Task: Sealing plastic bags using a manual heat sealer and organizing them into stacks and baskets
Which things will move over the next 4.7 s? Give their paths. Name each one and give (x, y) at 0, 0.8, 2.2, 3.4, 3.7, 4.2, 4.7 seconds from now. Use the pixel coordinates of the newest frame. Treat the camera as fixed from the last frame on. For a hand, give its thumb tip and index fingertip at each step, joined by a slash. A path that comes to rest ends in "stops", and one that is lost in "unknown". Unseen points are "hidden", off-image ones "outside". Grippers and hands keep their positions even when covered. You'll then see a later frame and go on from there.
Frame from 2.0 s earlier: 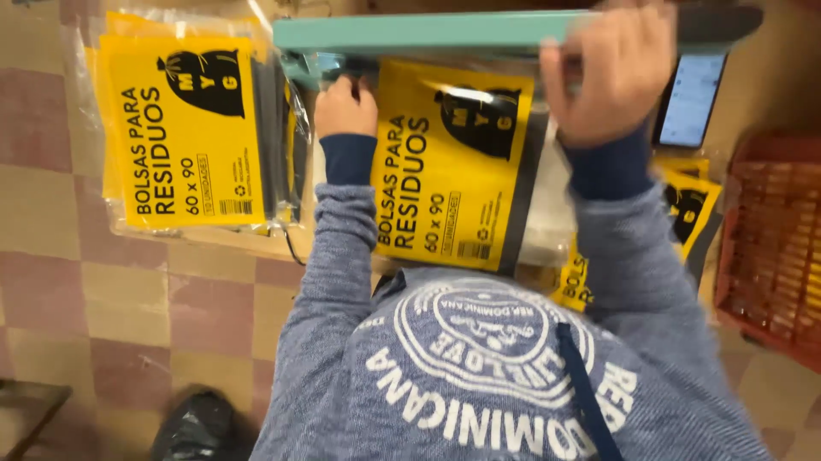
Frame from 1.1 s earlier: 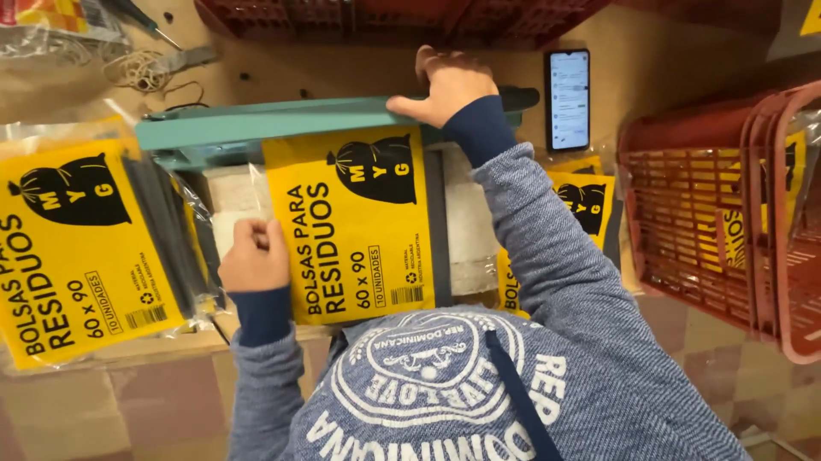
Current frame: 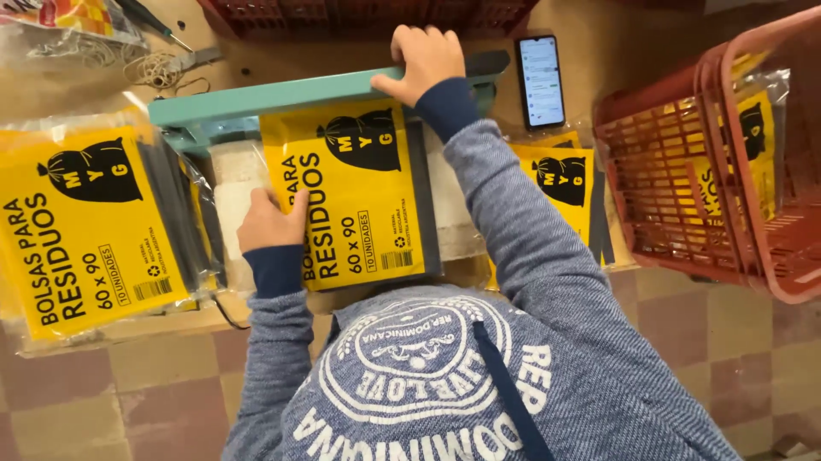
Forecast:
teal heat sealer arm: (331, 90) (324, 74) stops
yellow trash bag pack: (349, 192) (363, 221) (519, 243) (425, 218) (419, 219) (384, 225) (369, 230)
left hand: (303, 191)/(275, 206) (312, 276)/(300, 277) (448, 198)/(445, 185) (345, 173)/(331, 160) (335, 178)/(328, 163) (301, 167)/(284, 156) (277, 196)/(280, 200)
right hand: (374, 77)/(402, 60) (421, 200)/(428, 189) (559, 237)/(567, 237) (547, 84)/(537, 55) (534, 93)/(535, 65) (444, 165)/(453, 146) (482, 161)/(487, 147)

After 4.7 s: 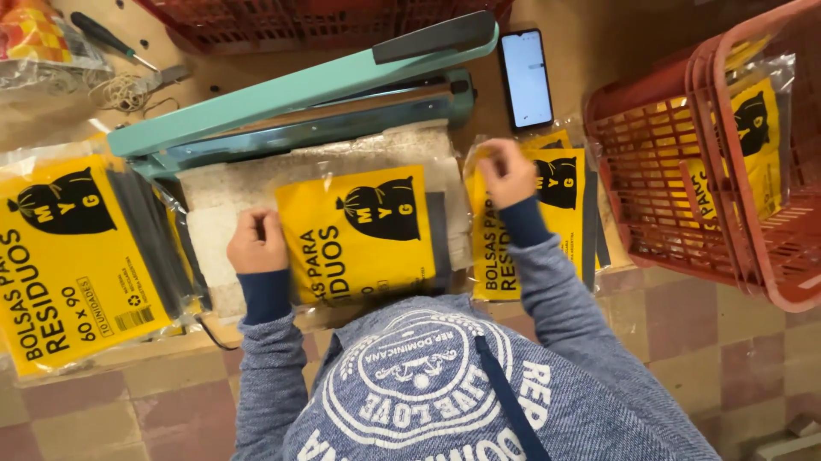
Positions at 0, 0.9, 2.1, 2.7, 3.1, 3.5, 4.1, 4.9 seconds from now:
teal heat sealer arm: (305, 85) (305, 85) hidden (296, 89) (281, 92) (291, 91) (295, 84) (295, 84)
yellow trash bag pack: (364, 239) (338, 235) (329, 201) (316, 183) (313, 193) (319, 192) (368, 222) (506, 222)
left hand: (267, 211)/(270, 216) (243, 197)/(248, 203) (213, 154)/(219, 167) (226, 169)/(228, 179) (230, 169)/(228, 179) (258, 161)/(231, 178) (323, 242)/(317, 263) (321, 254)/(317, 264)
right hand: (478, 160)/(483, 145) (427, 153)/(434, 125) unknown

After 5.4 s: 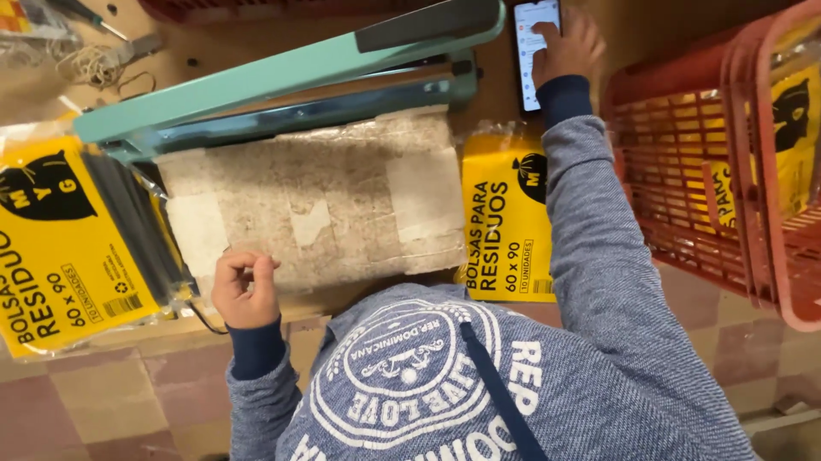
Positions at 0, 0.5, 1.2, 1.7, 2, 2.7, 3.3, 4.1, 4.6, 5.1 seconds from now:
teal heat sealer arm: (295, 67) (295, 67) (295, 67) (295, 67) (295, 67) (295, 67) (295, 67) (295, 67) (295, 67) (318, 32)
yellow trash bag pack: (67, 243) (89, 211) (55, 220) (104, 273) (274, 227) (323, 194) (326, 179) (325, 177) (332, 173) (339, 169)
left hand: (261, 255)/(262, 267) (70, 246)/(54, 256) outside outside (142, 282)/(147, 282) (215, 141)/(211, 146) (209, 134)/(202, 133) (207, 125)/(200, 100) (212, 129)/(196, 112) (211, 129)/(201, 129)
right hand: (548, 59)/(539, 27) (527, 163)/(521, 150) (389, 239)/(387, 233) (316, 251)/(311, 181) (372, 213)/(375, 183) (398, 106)/(401, 102) (393, 84)/(386, 78) (400, 78)/(388, 51) (410, 69)/(407, 59) outside

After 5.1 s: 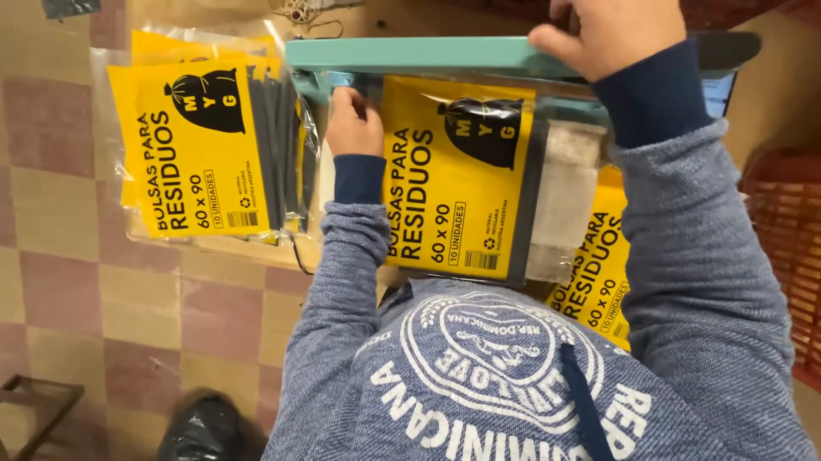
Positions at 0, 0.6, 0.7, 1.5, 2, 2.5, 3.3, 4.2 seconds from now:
teal heat sealer arm: (513, 56) (466, 80) (462, 79) (458, 79) (460, 73) (493, 62) (481, 87) (481, 87)
yellow trash bag pack: (455, 177) (450, 187) (446, 183) (441, 180) (437, 177) (435, 174) (423, 229) (614, 366)
left hand: (365, 108)/(359, 105) (371, 126)/(359, 114) (379, 144)/(362, 132) (389, 146)/(374, 138) (413, 157)/(368, 137) (390, 145)/(372, 167) (354, 268)/(329, 236) (534, 324)/(502, 312)
right hand: (537, 27)/(572, 30) (516, 82)/(548, 67) (516, 81)/(549, 63) (508, 79)/(539, 67) (508, 72)/(536, 60) (490, 127)/(500, 103) (491, 225)/(505, 234) (622, 362)/(624, 358)

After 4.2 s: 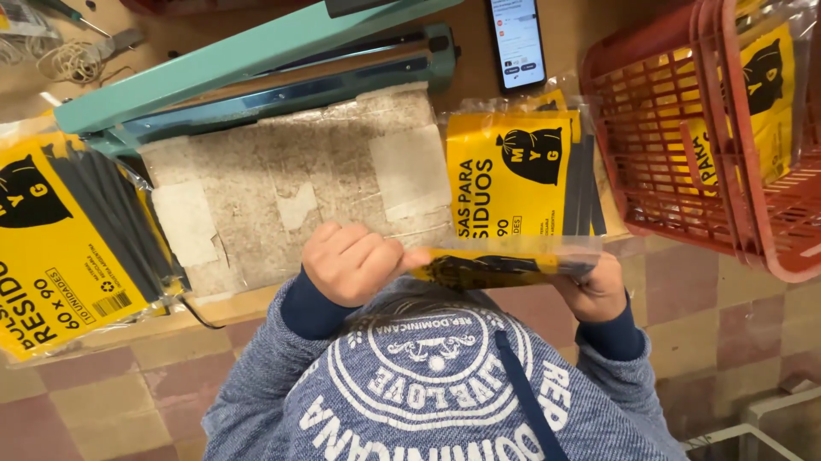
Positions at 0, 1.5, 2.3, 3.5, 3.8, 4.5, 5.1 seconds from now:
yellow trash bag pack: (507, 266) (540, 186) (533, 178) stops
yellow trash bag pack: (49, 246) (49, 246) (49, 246) (84, 230) (81, 238) (273, 189) (339, 181)
left hand: (421, 254)/(393, 255) (231, 230)/(228, 254) (204, 248)/(203, 268) (156, 263)/(137, 258) (141, 256)/(136, 258) (375, 242)/(361, 217) (256, 120)/(253, 122)
right hand: (543, 268)/(544, 263) (599, 192)/(605, 190) (571, 83)/(555, 56) (569, 121)/(549, 99) (548, 127)/(527, 114) (344, 148)/(353, 127) (388, 97)/(399, 91)

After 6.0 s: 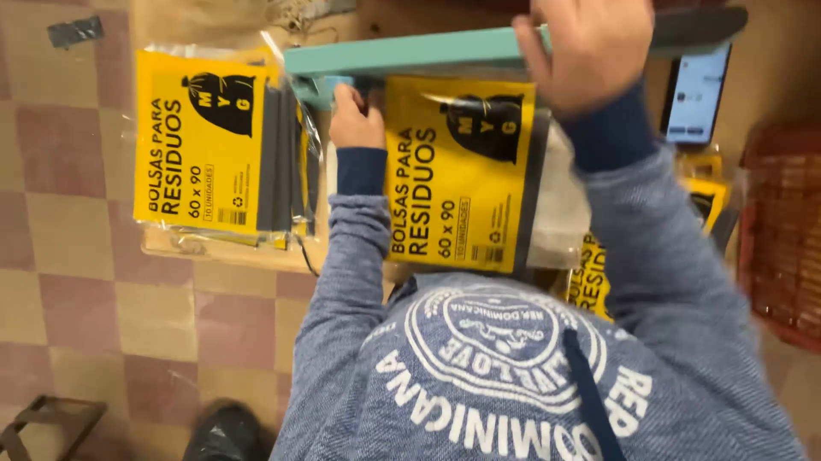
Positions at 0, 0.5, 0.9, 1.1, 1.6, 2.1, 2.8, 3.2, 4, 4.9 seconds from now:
teal heat sealer arm: (472, 70) (468, 72) (459, 63) (456, 65) (457, 65) (473, 69) (473, 57) stops
yellow trash bag pack: (462, 177) (456, 181) (451, 167) (448, 166) (451, 165) (463, 177) (483, 190) (609, 211) (641, 240) (641, 240)
yellow trash bag pack: (205, 141) (205, 141) (205, 141) (205, 141) (205, 141) (205, 141) (205, 141) (205, 141) (188, 135) (452, 190)
left hand: (372, 101)/(358, 112) (371, 102)/(358, 113) (382, 138)/(364, 125) (385, 139)/(367, 122) (389, 140)/(372, 121) (403, 143)/(375, 122) (448, 198)/(431, 220) (318, 185)/(318, 191) (83, 133)/(78, 144) (367, 163)/(345, 152)

